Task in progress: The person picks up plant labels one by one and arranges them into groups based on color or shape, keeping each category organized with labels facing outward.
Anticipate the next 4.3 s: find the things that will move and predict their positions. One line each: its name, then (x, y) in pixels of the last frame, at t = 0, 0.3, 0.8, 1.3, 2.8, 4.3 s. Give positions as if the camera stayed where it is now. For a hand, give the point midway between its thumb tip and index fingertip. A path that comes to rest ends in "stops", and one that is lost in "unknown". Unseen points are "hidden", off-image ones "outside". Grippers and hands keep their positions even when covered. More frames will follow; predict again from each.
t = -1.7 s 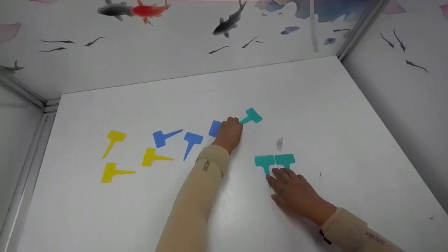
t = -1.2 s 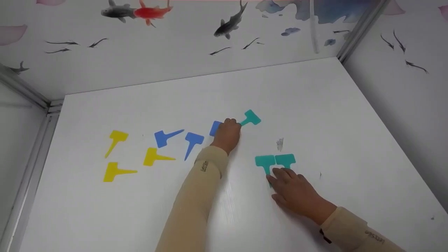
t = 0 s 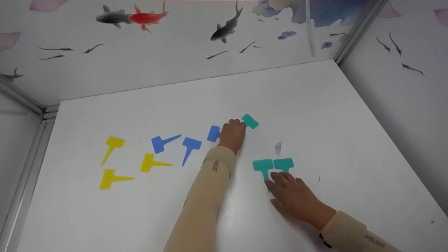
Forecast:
teal T-shaped plant label: (249, 122) (249, 127) (250, 130) (248, 132) (235, 149) (232, 167)
left hand: (245, 130) (244, 130) (243, 130) (239, 132) (226, 149) (224, 169)

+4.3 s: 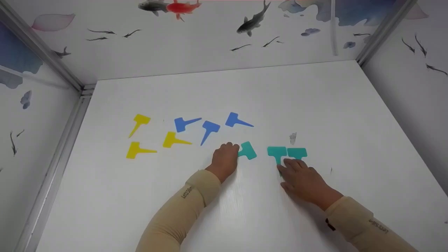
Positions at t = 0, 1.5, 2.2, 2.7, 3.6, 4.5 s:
left hand: (239, 152) (252, 150) stops

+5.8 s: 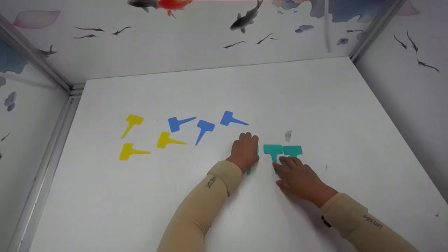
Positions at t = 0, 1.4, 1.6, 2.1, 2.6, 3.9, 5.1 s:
left hand: (259, 148) (261, 149) (261, 149) (262, 149) (262, 149) (252, 146) (230, 141)
right hand: (278, 173) (280, 174) (279, 174) (280, 174) (280, 174) (276, 171) (263, 171)

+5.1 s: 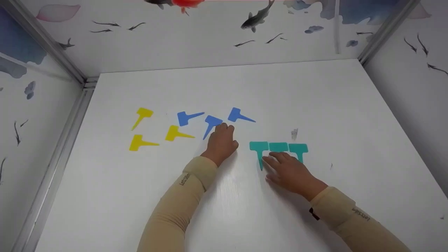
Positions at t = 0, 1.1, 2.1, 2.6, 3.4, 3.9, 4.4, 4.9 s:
left hand: (237, 136) (230, 128) (234, 120) (238, 118) (242, 116) stops

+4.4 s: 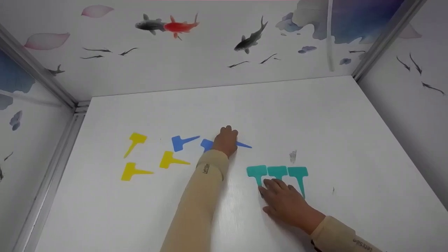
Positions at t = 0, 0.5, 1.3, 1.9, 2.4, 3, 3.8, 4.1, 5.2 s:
blue T-shaped plant label: (232, 142) (232, 142) (231, 142) (230, 143) (228, 143) (227, 144) (227, 161) (228, 168) (230, 178)
left hand: (238, 138) (238, 140) (237, 139) (236, 140) (234, 140) (234, 143) (235, 159) (237, 167) (243, 177)

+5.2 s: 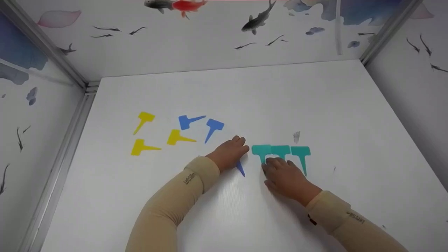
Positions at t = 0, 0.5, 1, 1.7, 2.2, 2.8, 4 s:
left hand: (247, 155) (245, 153) (239, 148) (241, 151) (243, 153) (243, 154) (246, 150)

